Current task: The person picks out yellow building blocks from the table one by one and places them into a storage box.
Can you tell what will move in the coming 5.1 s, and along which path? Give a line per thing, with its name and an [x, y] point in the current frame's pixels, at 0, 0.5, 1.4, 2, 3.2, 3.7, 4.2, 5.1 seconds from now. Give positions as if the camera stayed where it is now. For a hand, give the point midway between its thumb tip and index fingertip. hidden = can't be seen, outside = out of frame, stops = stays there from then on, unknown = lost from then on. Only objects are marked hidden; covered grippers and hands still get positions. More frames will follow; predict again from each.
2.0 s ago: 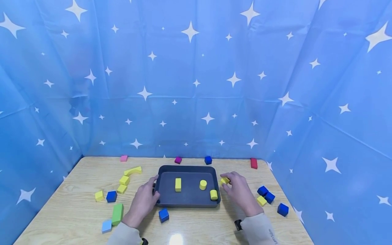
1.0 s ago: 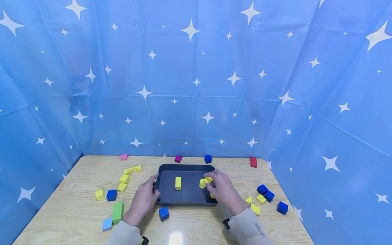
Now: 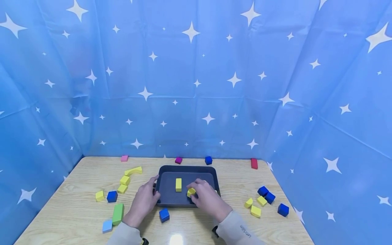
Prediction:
right hand: [193, 194] [191, 194] [198, 191] [212, 190] [246, 196] [250, 202] [248, 205] [246, 202]

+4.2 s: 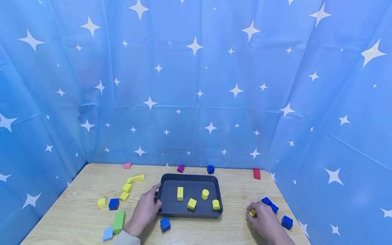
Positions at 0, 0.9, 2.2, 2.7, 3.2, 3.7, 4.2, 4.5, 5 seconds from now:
yellow half-round block: [252, 213] [250, 210] [238, 201] [232, 195] [221, 194] [215, 196] [210, 199] [207, 200] [205, 203]
right hand: [250, 215] [248, 212] [237, 202] [231, 196] [221, 196] [214, 198] [208, 202] [205, 203] [205, 204]

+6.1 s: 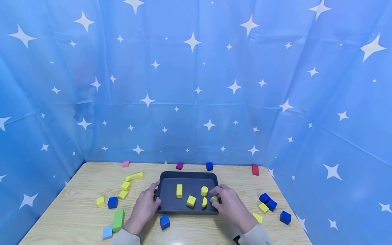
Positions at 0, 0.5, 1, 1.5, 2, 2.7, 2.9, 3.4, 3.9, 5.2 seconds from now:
small yellow block: [263, 208] [263, 208] [263, 208] [263, 208] [263, 208] [261, 206] [261, 206] [259, 206] [259, 206] [253, 200]
right hand: [215, 198] [226, 196] [240, 197] [253, 200] [260, 203] [264, 206] [264, 206] [262, 207] [260, 207] [253, 200]

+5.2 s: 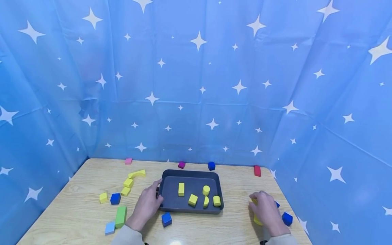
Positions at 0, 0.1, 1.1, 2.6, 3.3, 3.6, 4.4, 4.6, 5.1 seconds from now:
small yellow block: [255, 201] [253, 200] [237, 188] [216, 189] [213, 191] stops
right hand: [255, 201] [254, 200] [237, 188] [216, 190] [217, 191] [218, 190] [229, 194] [235, 197] [245, 205]

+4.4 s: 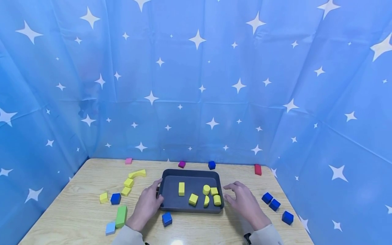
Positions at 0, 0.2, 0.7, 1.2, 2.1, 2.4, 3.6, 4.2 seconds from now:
yellow wedge-like block: hidden hidden hidden [258, 216] [256, 216] [253, 213] [234, 198] [219, 197]
right hand: [230, 193] [235, 196] [246, 204] [255, 216] [255, 218] [251, 215] [234, 199] [220, 198]

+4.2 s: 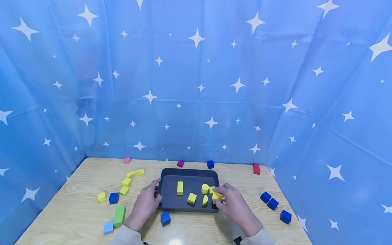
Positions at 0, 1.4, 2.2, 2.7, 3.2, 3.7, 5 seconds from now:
yellow wedge-like block: [217, 196] [210, 205] stops
left hand: [163, 187] [163, 187] [164, 187] [163, 187] [164, 187] [165, 186] [134, 178]
right hand: [218, 198] [213, 202] [225, 186] [223, 186] stops

